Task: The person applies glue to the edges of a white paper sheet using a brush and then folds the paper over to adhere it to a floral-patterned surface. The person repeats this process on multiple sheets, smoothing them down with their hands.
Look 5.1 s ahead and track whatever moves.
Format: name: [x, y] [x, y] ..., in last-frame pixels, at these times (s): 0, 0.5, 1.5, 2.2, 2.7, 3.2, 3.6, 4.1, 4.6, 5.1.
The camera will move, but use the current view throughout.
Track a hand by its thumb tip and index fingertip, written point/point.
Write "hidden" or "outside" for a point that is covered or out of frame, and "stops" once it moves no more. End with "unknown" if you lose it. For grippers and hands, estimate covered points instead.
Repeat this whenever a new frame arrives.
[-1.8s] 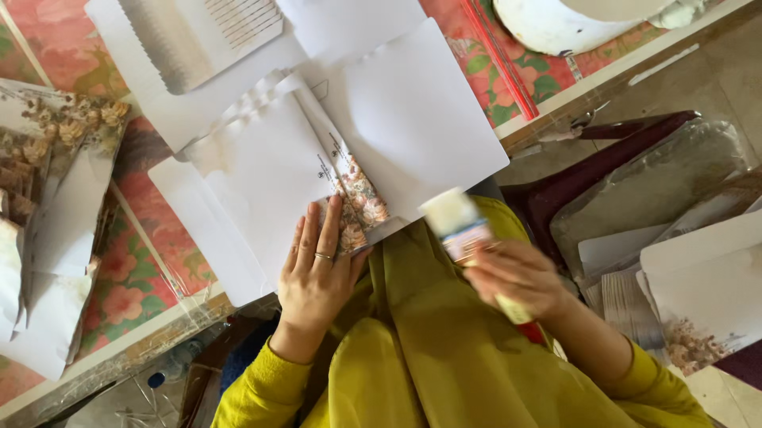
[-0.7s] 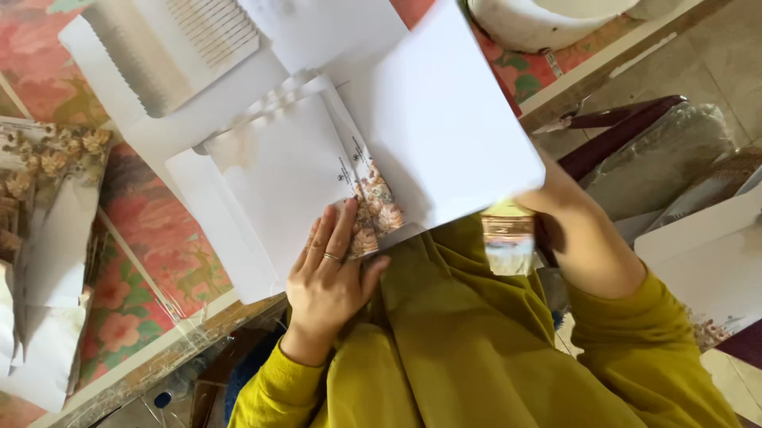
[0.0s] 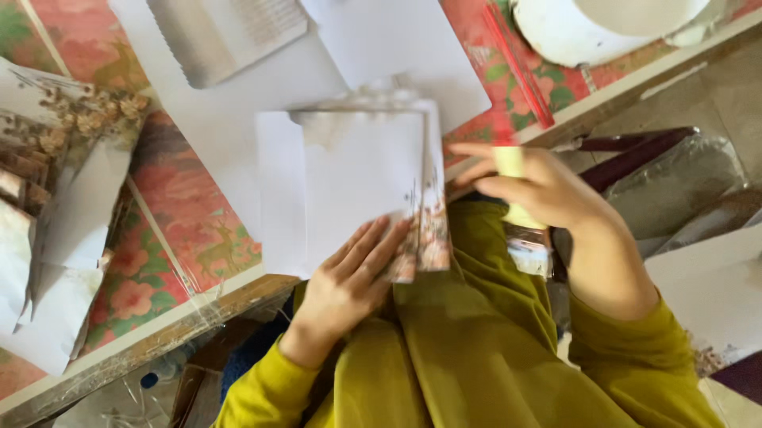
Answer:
glue brush with yellow and red handle: [520, 208] [642, 206] [565, 242] [440, 186] [454, 211] [593, 230] [536, 240] [563, 240] [503, 254] [475, 218]
stack of folded floral envelopes: [355, 190] [275, 155] [294, 176] [289, 181] [309, 192] [279, 189] [281, 188] [286, 185] [299, 190] [321, 194]
white floral envelope sheet: hidden [443, 108] [443, 108] [400, 147] hidden hidden hidden hidden hidden hidden
white floral envelope sheet: hidden hidden hidden [455, 110] [455, 110] [455, 110] [455, 110] [455, 110] [462, 128] hidden
left hand: [399, 266]/[406, 252] [370, 217]/[349, 183] [389, 237]/[363, 221] [361, 240]/[353, 213] [377, 260]/[380, 248] [379, 250]/[356, 232] [375, 241]/[360, 223] [377, 242]/[358, 230] [379, 251]/[378, 234] [380, 261]/[389, 246]
right hand: [481, 189]/[451, 152] [663, 224]/[651, 212] [549, 242]/[545, 232] [408, 188]/[403, 176] [416, 205]/[409, 190] [613, 252]/[593, 237] [524, 238]/[517, 238] [545, 236]/[543, 236] [456, 176]/[442, 138] [447, 193]/[424, 153]

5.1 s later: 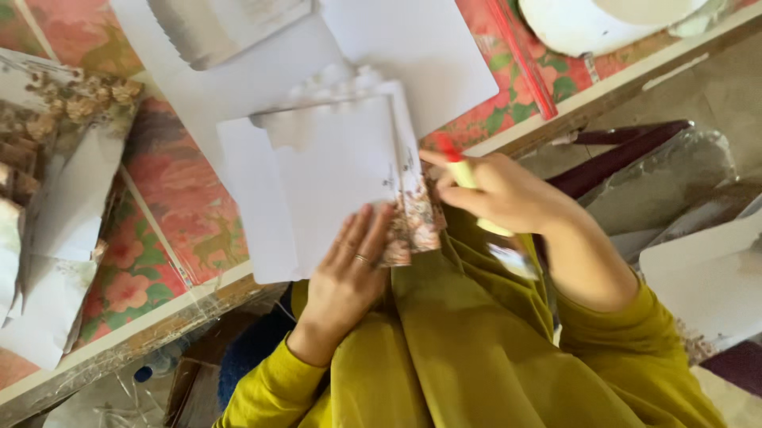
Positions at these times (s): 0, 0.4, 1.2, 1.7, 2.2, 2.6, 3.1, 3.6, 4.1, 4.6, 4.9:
glue brush with yellow and red handle: [482, 208] [692, 147] [547, 250] [612, 236] [437, 169] [520, 201] [586, 225] [537, 242] [585, 237] [463, 178] [406, 192]
stack of folded floral envelopes: [327, 181] [211, 113] [294, 171] [291, 169] [281, 179] [340, 186] [285, 169] [292, 171] [292, 169] [310, 168] [221, 164]
white floral envelope sheet: [417, 59] [417, 59] [417, 59] [417, 59] [392, 147] hidden hidden hidden hidden hidden hidden
white floral envelope sheet: hidden hidden hidden hidden [480, 88] [480, 88] [480, 88] [480, 88] [480, 88] [427, 119] [357, 160]
left hand: [387, 249]/[396, 235] [325, 176]/[317, 197] [389, 230]/[373, 219] [383, 233]/[364, 222] [357, 233]/[358, 234] [380, 257]/[406, 243] [391, 237]/[357, 220] [390, 236]/[365, 219] [389, 236]/[359, 248] [384, 234]/[379, 215] [260, 294]/[265, 249]
right hand: [455, 182]/[432, 141] outside/[731, 133] [519, 244]/[514, 239] [636, 256]/[615, 238] [423, 169]/[409, 126] [479, 173]/[451, 142] [576, 234]/[576, 227] [532, 252]/[528, 250] [578, 233]/[566, 230] [443, 178]/[428, 128] [423, 207]/[412, 144]

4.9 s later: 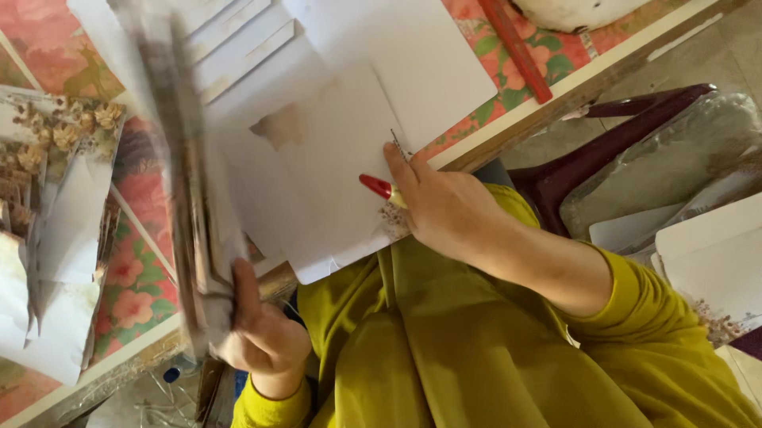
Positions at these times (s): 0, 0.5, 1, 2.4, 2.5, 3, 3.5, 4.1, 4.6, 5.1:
glue brush with yellow and red handle: [391, 194] [622, 165] [519, 228] [467, 162] [421, 183] [470, 194] [470, 187] [425, 209] [435, 204] [439, 201]
stack of folded floral envelopes: [190, 190] [264, 149] [265, 183] [286, 182] [260, 199] [306, 176] outside [109, 301] stops
white floral envelope sheet: [423, 65] [423, 65] [423, 65] [428, 120] [369, 162] [405, 190] [348, 165] [304, 174] stops
left hand: [242, 316]/[246, 269] [313, 248]/[241, 260] [384, 239]/[353, 227] [378, 232]/[370, 223] [343, 256]/[336, 223] [366, 252]/[365, 244] outside [308, 198]/[282, 161] [325, 203]/[292, 164] [324, 198]/[296, 162]
right hand: [409, 208]/[393, 144] [625, 126]/[619, 105] [515, 251]/[515, 243] [436, 170]/[447, 185] [417, 195]/[400, 134] [434, 190]/[402, 167] [446, 201]/[419, 159] [399, 210]/[391, 182] [407, 209]/[388, 168] [412, 205]/[393, 171]

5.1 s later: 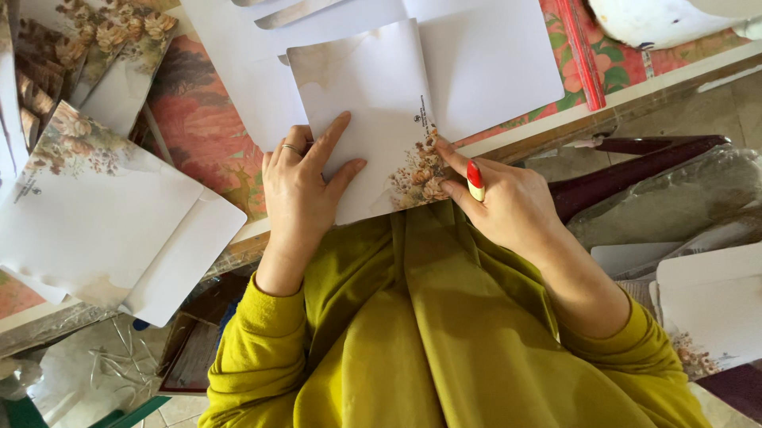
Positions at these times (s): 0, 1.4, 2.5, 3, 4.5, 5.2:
glue brush with yellow and red handle: [476, 184] [498, 219] [582, 211] [691, 197] [557, 245] [639, 218]
white floral envelope sheet: [367, 121] [366, 102] [348, 184] outside hidden hidden
white floral envelope sheet: hidden hidden hidden [394, 71] [425, 116] [438, 106]
left hand: [362, 160]/[345, 116] [407, 161]/[429, 116] [374, 252]/[405, 218] [173, 133]/[144, 75] [440, 201]/[459, 154] [442, 199]/[448, 146]
right hand: [448, 184]/[437, 146] [452, 204]/[419, 184] [532, 186]/[512, 169] outside/[715, 170] [546, 257]/[547, 251] [631, 201]/[622, 197]

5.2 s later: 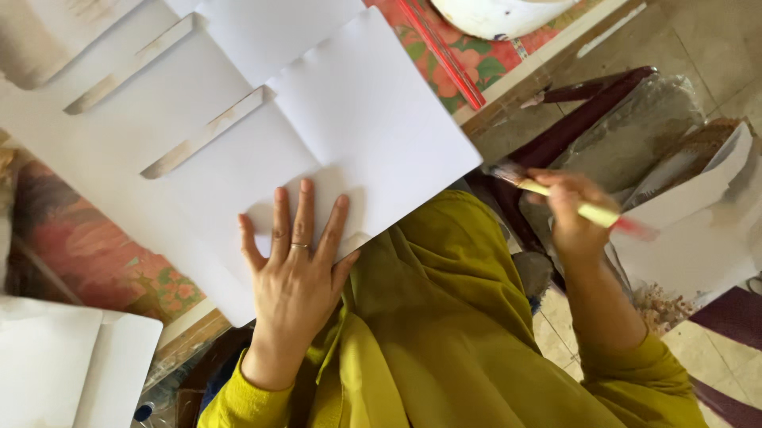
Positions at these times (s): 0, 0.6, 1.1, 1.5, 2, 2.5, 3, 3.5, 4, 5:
glue brush with yellow and red handle: [566, 202] [353, 202] [353, 207] [410, 206] [376, 79] [605, 142] [432, 253] [454, 244] [529, 193] [533, 190]
white floral envelope sheet: [316, 166] [253, 188] [260, 185] [264, 180] [265, 185] [143, 156] [208, 218] [214, 210] [222, 206] outside
white floral envelope sheet: hidden hidden hidden hidden hidden [367, 120] [367, 120] [367, 120] [386, 113] hidden
left hand: [359, 248]/[344, 197] [239, 233]/[270, 219] [276, 238]/[259, 211] [267, 240]/[288, 215] [365, 262]/[324, 211] [280, 187]/[243, 140] [337, 256]/[305, 258] [333, 266]/[301, 226] [321, 262]/[311, 229] [152, 229]/[164, 158]
right hand: [553, 187]/[545, 184] [360, 214]/[329, 162] [358, 213]/[334, 157] [372, 202]/[354, 176] [301, 15]/[290, 23] [692, 192]/[633, 152] [430, 270]/[421, 270] [446, 263]/[447, 252] [505, 149]/[500, 174] [585, 109]/[535, 107]

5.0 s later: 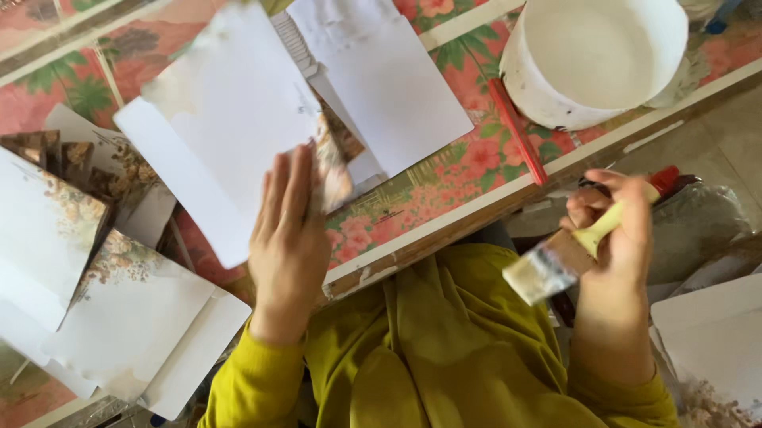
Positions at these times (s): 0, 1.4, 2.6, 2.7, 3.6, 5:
glue brush with yellow and red handle: [586, 241] [557, 276] [522, 241] [581, 230] [649, 220] [486, 287]
white floral envelope sheet: [232, 131] [329, 213] [374, 232] [358, 222] [295, 151] [334, 212]
white floral envelope sheet: [399, 95] [399, 95] [363, 150] [357, 147] hidden hidden
left hand: [288, 214]/[317, 164] [403, 276]/[384, 243] [378, 287]/[409, 275] [372, 300]/[371, 262] [360, 254]/[313, 215] [418, 268]/[401, 239]
right hand: [635, 181]/[592, 176] [548, 279]/[547, 271] [483, 212]/[457, 187] [551, 190]/[538, 172] [735, 214]/[680, 187] [483, 309]/[476, 293]

